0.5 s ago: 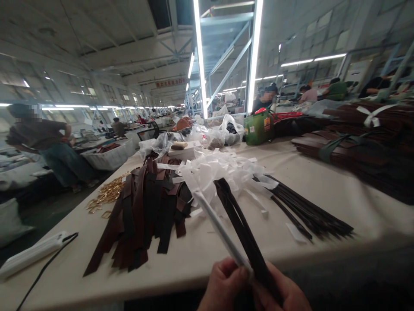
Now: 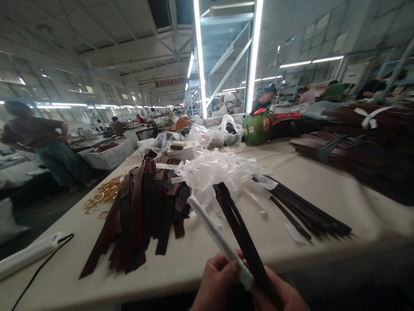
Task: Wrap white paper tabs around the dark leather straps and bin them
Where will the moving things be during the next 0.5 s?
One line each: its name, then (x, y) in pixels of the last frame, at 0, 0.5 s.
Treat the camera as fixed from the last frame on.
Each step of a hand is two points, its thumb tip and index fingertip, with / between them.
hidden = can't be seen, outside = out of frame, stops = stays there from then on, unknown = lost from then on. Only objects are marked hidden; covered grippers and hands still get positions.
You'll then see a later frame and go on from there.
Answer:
white paper sleeve: (221, 242) (231, 258)
left hand: (231, 247)/(237, 245) (226, 242)/(229, 234)

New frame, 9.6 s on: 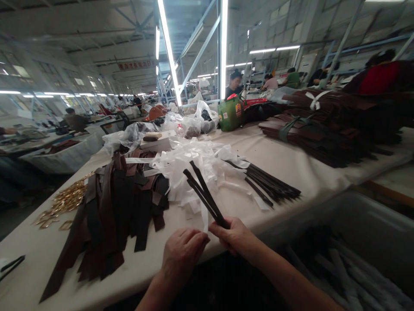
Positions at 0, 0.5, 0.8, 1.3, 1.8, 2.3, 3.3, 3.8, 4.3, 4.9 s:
bunch of dark leather straps: (208, 200) (214, 193) (230, 196) (240, 227) (240, 227) (236, 228) (239, 224) (229, 227) (237, 221) (219, 200)
white paper sleeve: (204, 216) (214, 229) (199, 208) (192, 197) (191, 198) (192, 199) (193, 198) (198, 201) (209, 205) (197, 192)
left hand: (207, 241)/(209, 240) (212, 232)/(213, 232) (203, 208)/(201, 211) (186, 197)/(189, 195) (190, 200)/(191, 198) (190, 201)/(191, 199) (193, 201)/(194, 201) (206, 207)/(206, 208) (229, 227)/(232, 230) (215, 212)/(220, 214)
right hand: (208, 225)/(213, 232) (215, 223)/(220, 225) (239, 217)/(233, 229) (251, 256)/(249, 274) (248, 252)/(248, 270) (246, 256)/(248, 274) (248, 254)/(250, 271) (239, 252)/(244, 271) (251, 250)/(245, 261) (223, 223)/(220, 234)

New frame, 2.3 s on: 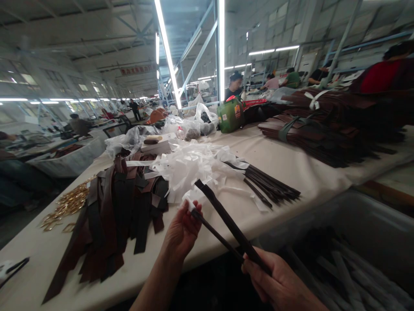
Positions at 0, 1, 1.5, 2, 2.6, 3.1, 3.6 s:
bunch of dark leather straps: (233, 230) (236, 226) (226, 228) (234, 223) (216, 201) (205, 202) (197, 207)
white paper sleeve: (190, 200) (191, 200) (195, 203) (207, 207) (195, 194) (186, 205) (181, 203)
left hand: (188, 203)/(188, 201) (191, 203)/(192, 203) (203, 209)/(204, 210) (225, 228)/(229, 231) (212, 214)/(218, 215) (193, 202)/(200, 202) (188, 200)/(196, 202)
right hand: (242, 257)/(245, 275) (244, 255)/(247, 273) (235, 253)/(241, 273) (247, 251)/(242, 263) (219, 224)/(218, 236) (210, 227)/(209, 238) (202, 224)/(202, 234)

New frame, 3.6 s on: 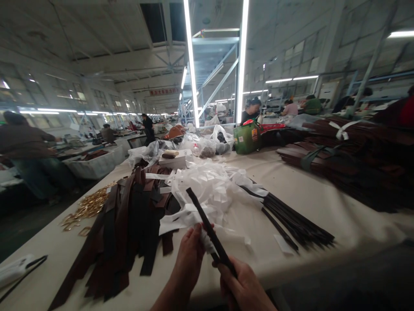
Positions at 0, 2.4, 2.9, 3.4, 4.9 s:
bunch of dark leather straps: (211, 233) hidden hidden (227, 245) (223, 239)
white paper sleeve: (195, 226) (210, 245) (208, 251) (215, 256) (231, 271)
left hand: (203, 225)/(210, 227) (203, 221)/(210, 226) (206, 232)/(181, 212) (205, 240)/(202, 224) (226, 283)/(222, 257)

